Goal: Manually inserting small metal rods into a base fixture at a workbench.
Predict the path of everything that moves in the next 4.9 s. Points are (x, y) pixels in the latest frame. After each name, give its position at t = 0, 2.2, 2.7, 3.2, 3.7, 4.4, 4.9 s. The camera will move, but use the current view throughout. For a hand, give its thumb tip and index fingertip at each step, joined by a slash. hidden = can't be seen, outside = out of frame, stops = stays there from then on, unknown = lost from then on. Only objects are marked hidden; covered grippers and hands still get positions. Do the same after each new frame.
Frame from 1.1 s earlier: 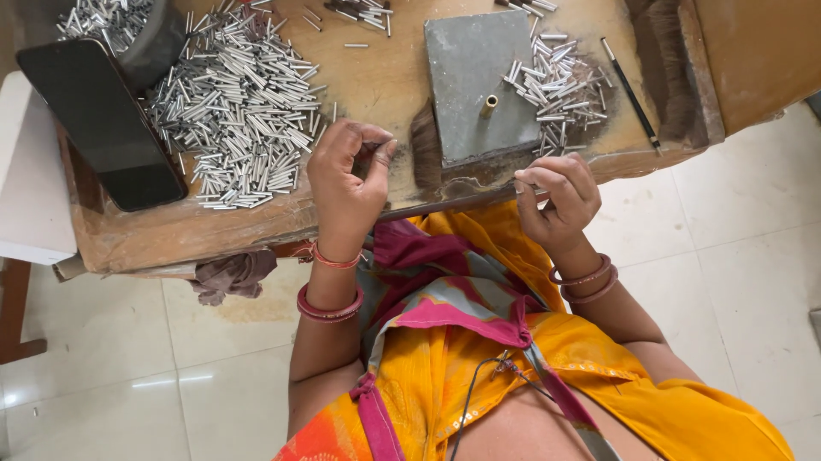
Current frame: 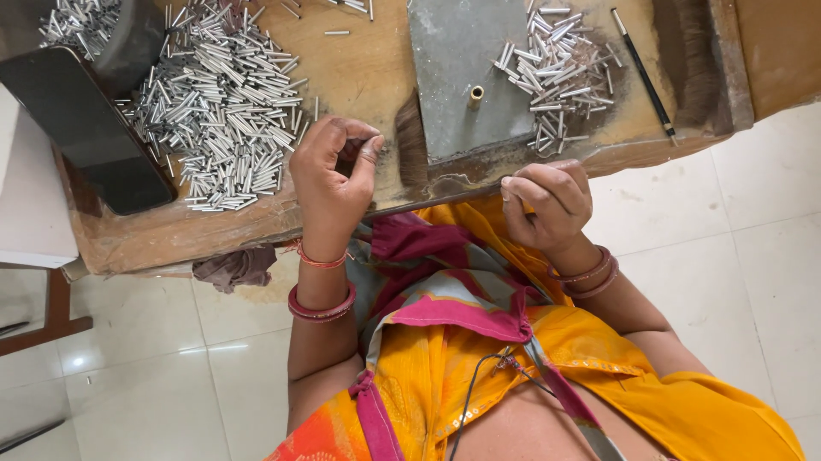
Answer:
small silver metal tube: hidden (373, 117) (497, 187) (514, 207) (514, 214) (523, 213) (525, 211)
left hand: (374, 139)/(369, 139) (369, 128)/(363, 129) (479, 191)/(490, 186) (503, 214)/(517, 207) (502, 223)/(517, 215) (515, 220)/(502, 218) (520, 221)/(510, 219)
right hand: (508, 179)/(509, 181) (475, 382)/(444, 346) (529, 221)/(526, 216) (525, 202)/(516, 202) (531, 223)/(518, 213) (548, 216)/(539, 209) (540, 216)/(537, 207)

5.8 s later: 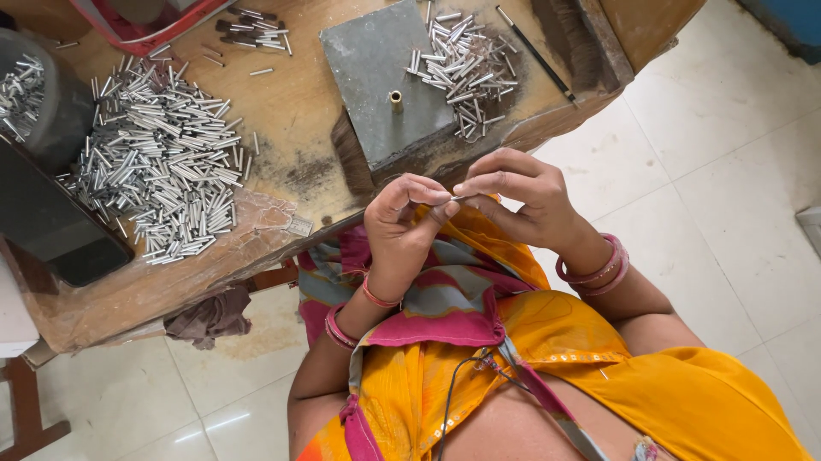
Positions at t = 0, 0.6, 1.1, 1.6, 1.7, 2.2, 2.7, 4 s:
small silver metal tube: (457, 199) (424, 193) (324, 177) (353, 186) (365, 195) (396, 196) (413, 198) hidden
left hand: (453, 205)/(441, 203) (420, 197)/(406, 199) (321, 185)/(305, 189) (347, 191)/(334, 194) (364, 195)/(352, 198) (390, 193)/(386, 202) (412, 201)/(403, 203) (370, 164)/(344, 113)
right hand: (469, 200)/(461, 184) (444, 192)/(453, 185) (374, 199)/(366, 187) (371, 199)/(359, 167) (377, 194)/(371, 179) (401, 195)/(402, 188) (421, 195)/(421, 189) (440, 122)/(434, 118)

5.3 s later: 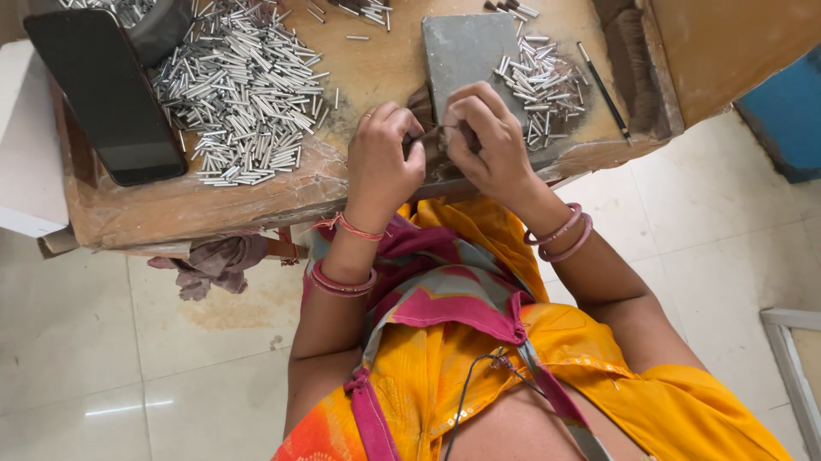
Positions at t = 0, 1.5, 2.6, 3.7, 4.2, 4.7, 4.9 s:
brass tube: (495, 89) (495, 89) (485, 100) (488, 109) (483, 111) (484, 110) (493, 109)
tuft of brown bristles: (432, 133) (484, 196) hidden (492, 103) (486, 105) (491, 102) (508, 108)
left hand: (416, 145)/(413, 135) (466, 198)/(481, 188) (488, 107)/(482, 94) (481, 125)/(478, 106) (483, 123)/(479, 107) (483, 121)/(478, 106) (496, 130)/(494, 95)
right hand: (449, 134)/(455, 121) (494, 198)/(483, 191) (515, 147)/(510, 143) (496, 123)/(489, 79) (499, 131)/(495, 88) (495, 99)/(497, 93) (524, 102)/(525, 99)

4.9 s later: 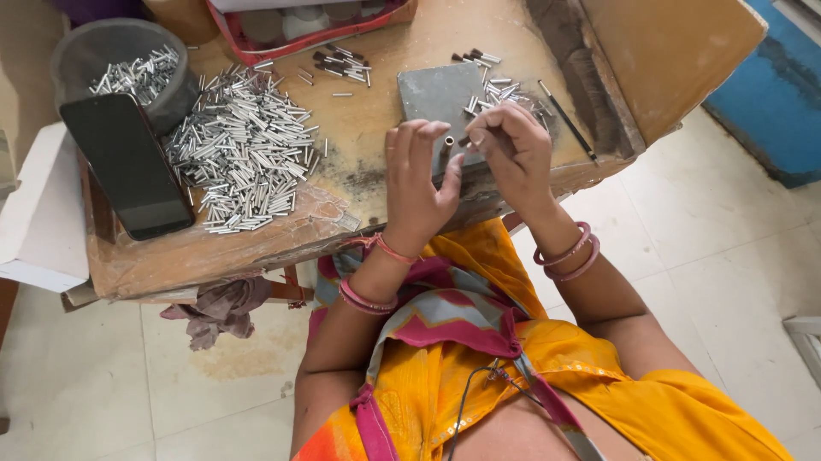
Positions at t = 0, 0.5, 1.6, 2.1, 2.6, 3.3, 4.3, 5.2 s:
tuft of brown bristles: (464, 141) (471, 184) (406, 175) (442, 199) (471, 197) (467, 189) hidden (492, 204)
left hand: (456, 160)/(448, 131) (463, 186)/(462, 181) (397, 179)/(391, 179) (425, 197)/(421, 188) (394, 156)/(390, 145) (365, 175)/(371, 163) (465, 205)/(472, 195) (478, 209)/(466, 206)
right hand: (477, 134)/(477, 132) (481, 184)/(484, 167) (421, 193)/(416, 168) (457, 202)/(459, 194) (480, 190)/(483, 185) (475, 186)/(478, 180) (481, 201)/(472, 197) (503, 204)/(499, 198)

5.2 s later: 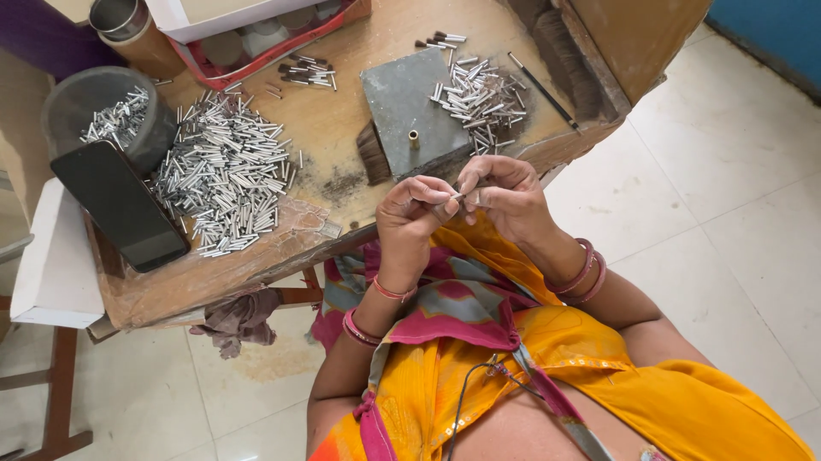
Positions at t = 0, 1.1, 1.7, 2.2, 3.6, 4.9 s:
small silver metal tube: (458, 196) (459, 198) (460, 200) (460, 200) hidden (395, 229)
left hand: (453, 202)/(439, 201) (455, 205)/(440, 203) (454, 206)/(444, 205) (454, 203)/(446, 203) (383, 249)/(373, 242) (387, 225)/(380, 237)
right hand: (477, 194)/(472, 188) (475, 196)/(471, 188) (469, 209)/(460, 176) (470, 202)/(464, 180) (395, 205)/(385, 191) (405, 226)/(405, 223)

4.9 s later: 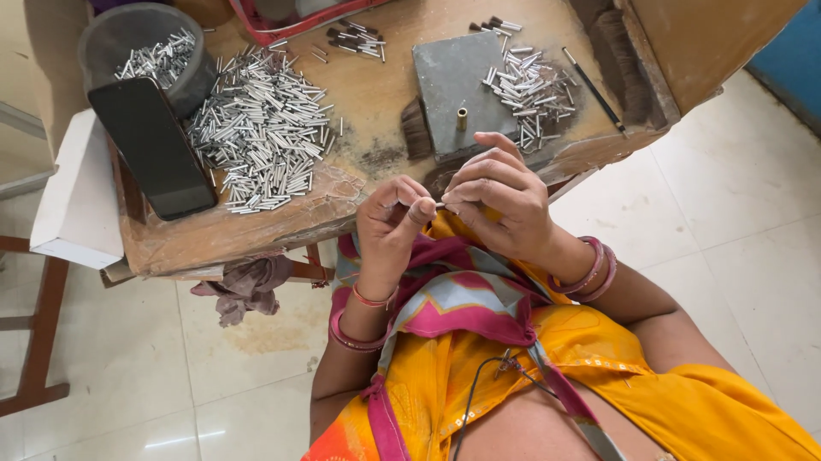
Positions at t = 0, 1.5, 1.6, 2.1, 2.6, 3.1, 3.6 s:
small silver metal tube: (439, 205) (453, 177) (460, 182) hidden hidden hidden hidden
left hand: (429, 200)/(420, 213) (453, 186)/(446, 193) (459, 188)/(448, 187) (420, 151)/(401, 114) (374, 124)/(406, 90) (369, 98)/(366, 83) outside
right hand: (452, 201)/(454, 198) (465, 187)/(462, 178) (469, 177)/(467, 172) (466, 131)/(460, 108) (419, 167)/(415, 155) (473, 168)/(469, 161) (499, 177)/(496, 170)

